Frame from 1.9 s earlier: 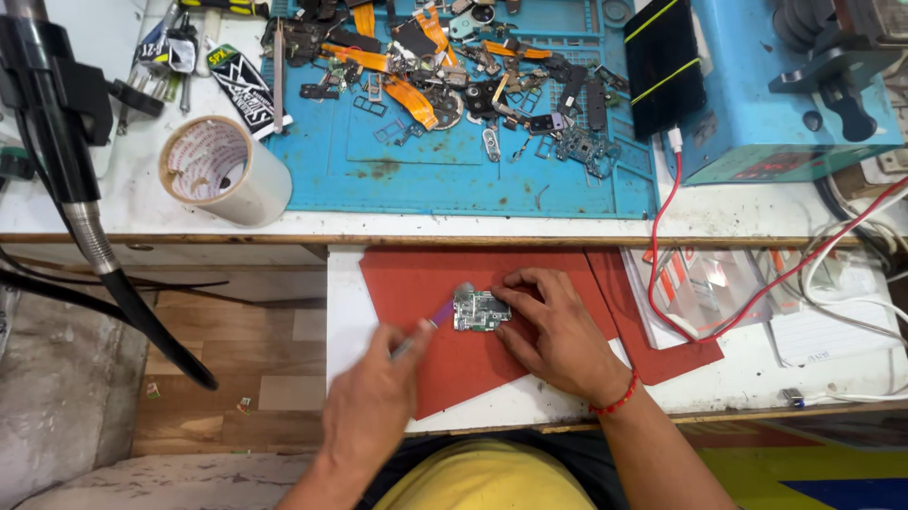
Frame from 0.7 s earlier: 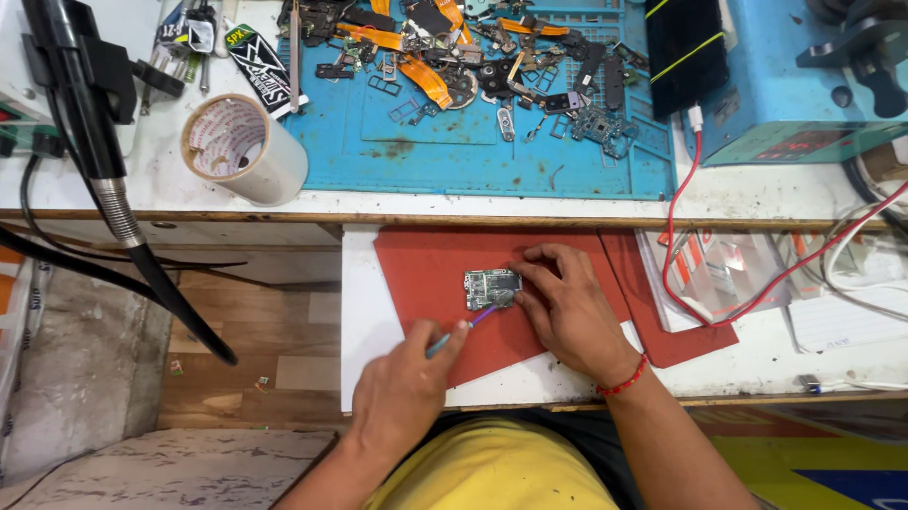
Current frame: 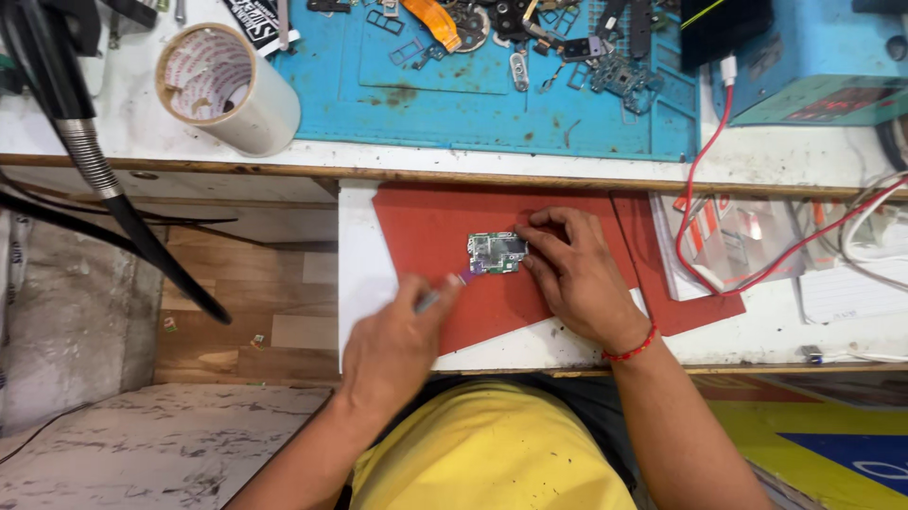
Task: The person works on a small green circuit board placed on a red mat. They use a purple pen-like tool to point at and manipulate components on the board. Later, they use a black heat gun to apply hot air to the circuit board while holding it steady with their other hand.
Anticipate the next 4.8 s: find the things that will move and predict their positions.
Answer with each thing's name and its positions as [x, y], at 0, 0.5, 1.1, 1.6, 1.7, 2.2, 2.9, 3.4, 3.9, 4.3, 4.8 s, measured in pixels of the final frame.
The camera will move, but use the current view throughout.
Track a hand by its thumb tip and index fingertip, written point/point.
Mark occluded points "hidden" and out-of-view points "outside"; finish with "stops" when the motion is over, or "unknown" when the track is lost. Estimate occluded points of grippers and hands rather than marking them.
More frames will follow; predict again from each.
purple and teal toothbrush: [437, 293] [441, 295] [419, 272] [437, 278] [440, 287] [586, 254] [547, 276] [555, 284] [551, 318] [555, 281] [542, 300]
left hand: [428, 316]/[458, 282] [425, 305]/[455, 274] [416, 301]/[446, 267] [419, 303]/[449, 267] [437, 304]/[453, 270] [495, 321]/[495, 306] [490, 281]/[456, 231] [490, 284]/[461, 238] [492, 281]/[465, 237] [490, 279]/[462, 232] [493, 280]/[470, 238]
right hand: [530, 261]/[522, 226] [530, 257]/[521, 225] [530, 260]/[520, 226] [529, 259]/[521, 224] [533, 256]/[530, 222] [563, 269]/[556, 255] [554, 311]/[522, 255] [562, 307]/[535, 252] [571, 336]/[544, 260] [563, 300]/[535, 246] [563, 304]/[524, 245]

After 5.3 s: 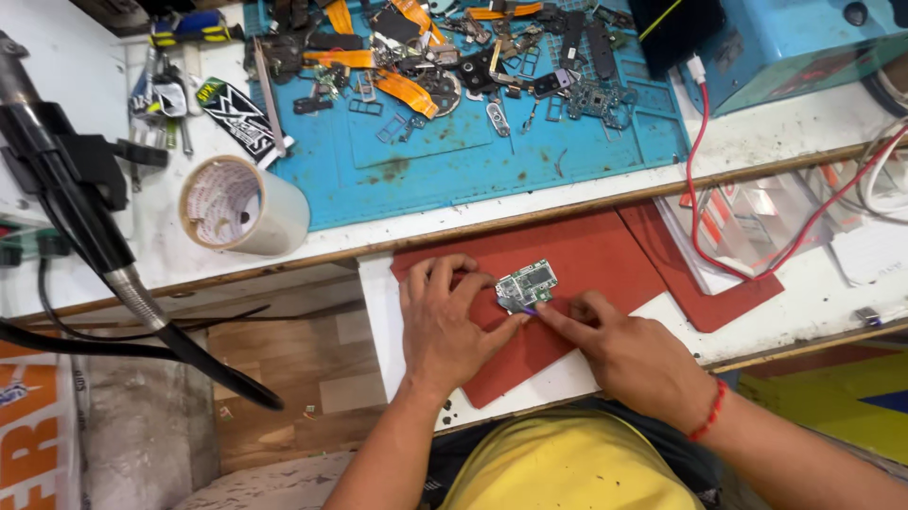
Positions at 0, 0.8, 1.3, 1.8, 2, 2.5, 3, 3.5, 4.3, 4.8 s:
purple and teal toothbrush: [569, 329] [587, 308] [575, 305] [575, 326] [562, 340] [560, 351] [543, 350] [545, 351] [582, 315] [587, 302]
small green circuit board: [526, 286] [520, 294] [514, 295] [510, 286] [508, 289] [509, 293] [507, 295] [507, 291] [510, 294] [516, 295]
left hand: [519, 321]/[491, 284] [520, 322]/[483, 294] [516, 319]/[480, 301] [514, 317]/[487, 276] [513, 315]/[481, 277] [502, 324]/[472, 266] [497, 323]/[475, 281] [499, 329]/[475, 293] [510, 331]/[474, 292] [515, 333]/[483, 289]
right hand: [598, 332]/[544, 288] [594, 344]/[552, 287] [587, 316]/[553, 269] [587, 338]/[545, 287] [581, 338]/[534, 287] [577, 357]/[524, 305] [554, 347]/[520, 296] [557, 359]/[515, 305] [594, 336]/[540, 292] [603, 327]/[546, 287]

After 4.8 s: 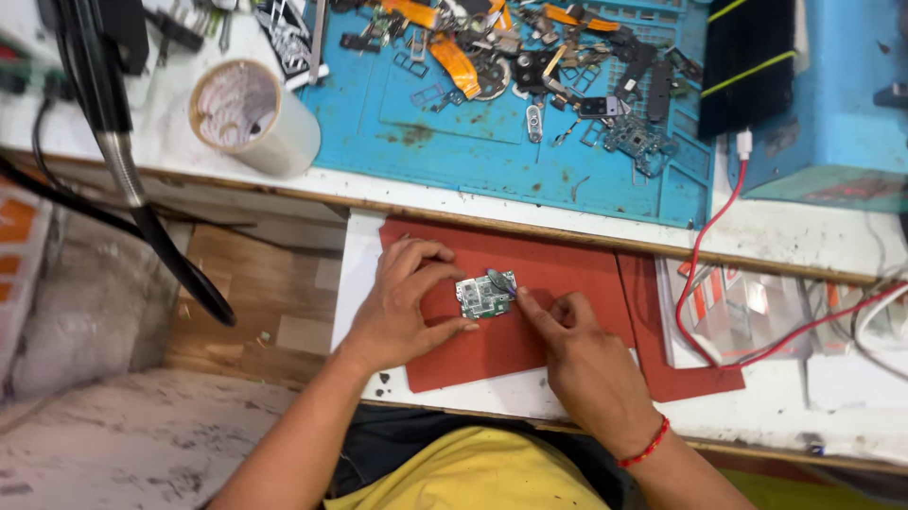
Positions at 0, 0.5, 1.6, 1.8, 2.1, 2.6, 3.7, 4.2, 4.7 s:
purple and teal toothbrush: [552, 326] [541, 327] [494, 346] [488, 348] [517, 347] [545, 333] [510, 355] [510, 345] [533, 325]
left hand: [472, 330]/[457, 277] [472, 336]/[458, 280] [454, 320]/[446, 266] [453, 320]/[445, 263] [460, 327]/[448, 279] [463, 326]/[449, 286] [463, 322]/[454, 276] [464, 321]/[451, 268] [468, 323]/[453, 268]
right hand: [558, 355]/[518, 298] [552, 353]/[511, 302] [503, 363]/[480, 304] [505, 357]/[481, 298] [517, 366]/[493, 312] [538, 356]/[514, 304] [526, 369]/[495, 304] [522, 363]/[493, 304] [531, 349]/[506, 292]

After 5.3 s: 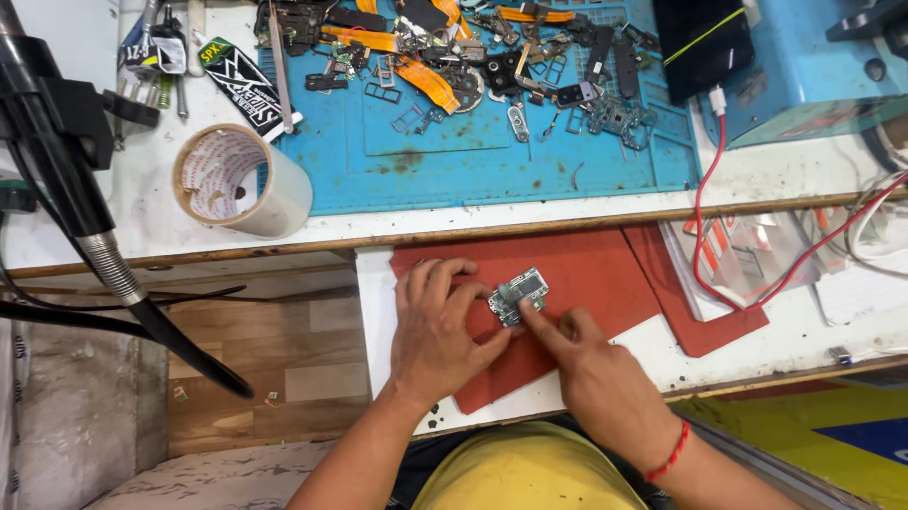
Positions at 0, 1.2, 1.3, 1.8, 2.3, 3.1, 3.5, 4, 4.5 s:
purple and teal toothbrush: [556, 340] [576, 317] [574, 331] [568, 345] [580, 320] [558, 349] [549, 327] [581, 311] [568, 322]
right hand: [579, 353]/[535, 293] [582, 340]/[539, 284] [589, 347]/[552, 290] [583, 350]/[543, 291] [585, 341]/[549, 286] [574, 352]/[535, 301] [567, 353]/[523, 301] [584, 330]/[545, 280] [566, 340]/[539, 290]

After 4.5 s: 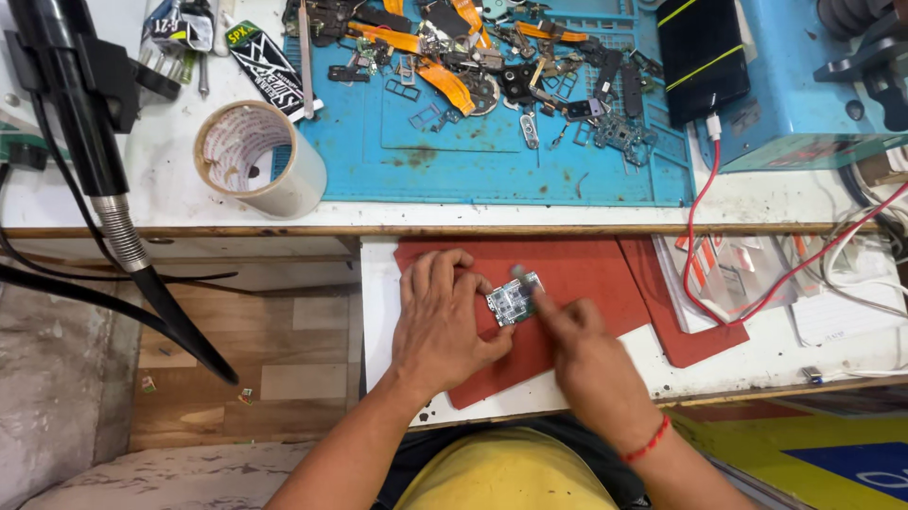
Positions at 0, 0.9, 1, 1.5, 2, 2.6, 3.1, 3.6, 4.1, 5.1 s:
purple and teal toothbrush: [562, 326] [545, 333] [536, 332] [546, 348] [548, 346] [572, 314] [571, 312] [565, 349] [568, 323] [626, 270]
black heat gun with hose: [77, 106] [77, 106] [77, 106] [77, 106] [77, 106] [77, 106] [77, 106] [77, 106] [77, 106] [28, 58]
left hand: [505, 333]/[481, 289] [506, 332]/[483, 284] [504, 329]/[487, 283] [502, 331]/[488, 281] [503, 331]/[487, 284] [507, 332]/[487, 289] [510, 332]/[485, 288] [512, 332]/[486, 282] [505, 329]/[483, 287] [117, 174]/[32, 157]
right hand: [559, 343]/[536, 293] [567, 358]/[523, 305] [556, 346]/[514, 297] [568, 350]/[517, 304] [568, 356]/[521, 309] [574, 333]/[542, 287] [576, 333]/[541, 282] [582, 361]/[539, 306] [579, 346]/[546, 292] [632, 286]/[626, 260]

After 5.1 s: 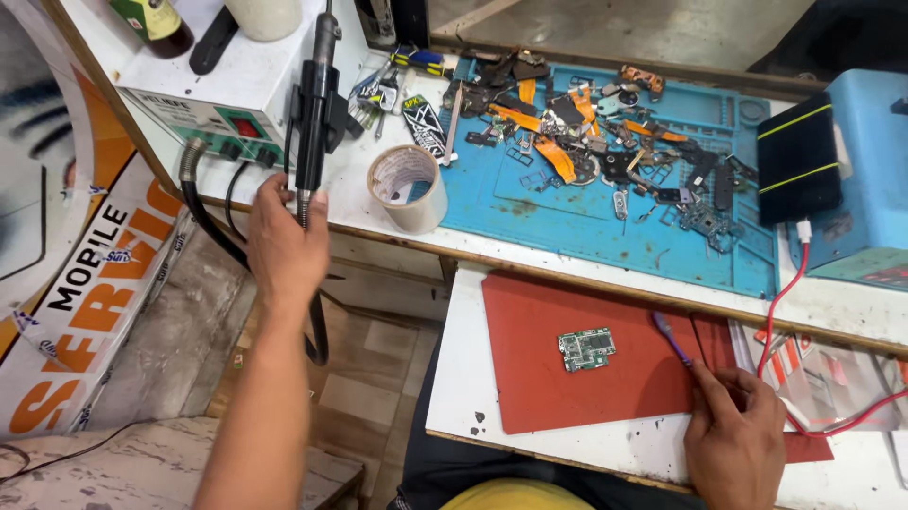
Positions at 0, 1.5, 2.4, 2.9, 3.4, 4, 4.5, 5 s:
purple and teal toothbrush: [698, 375] [707, 396] [707, 396] [707, 396] [707, 396] [707, 396] hidden hidden
small green circuit board: [586, 348] [586, 348] [576, 358] [571, 371] stops
black heat gun with hose: [315, 120] [473, 386] [484, 371] [471, 363] [477, 360] [495, 364] [499, 392] [508, 393]
left hand: [322, 195]/[282, 175] [492, 370]/[518, 372] [501, 359]/[515, 356] [483, 344]/[500, 344] [499, 345]/[508, 343] [514, 349]/[517, 348] [507, 363]/[516, 359] [514, 366]/[525, 367]
right hand: [702, 392]/[698, 363] [607, 400]/[613, 384] [598, 390]/[603, 340] [598, 389]/[596, 354] [600, 382]/[600, 349] [601, 378]/[586, 343] [606, 381]/[594, 350] [606, 378]/[594, 347]

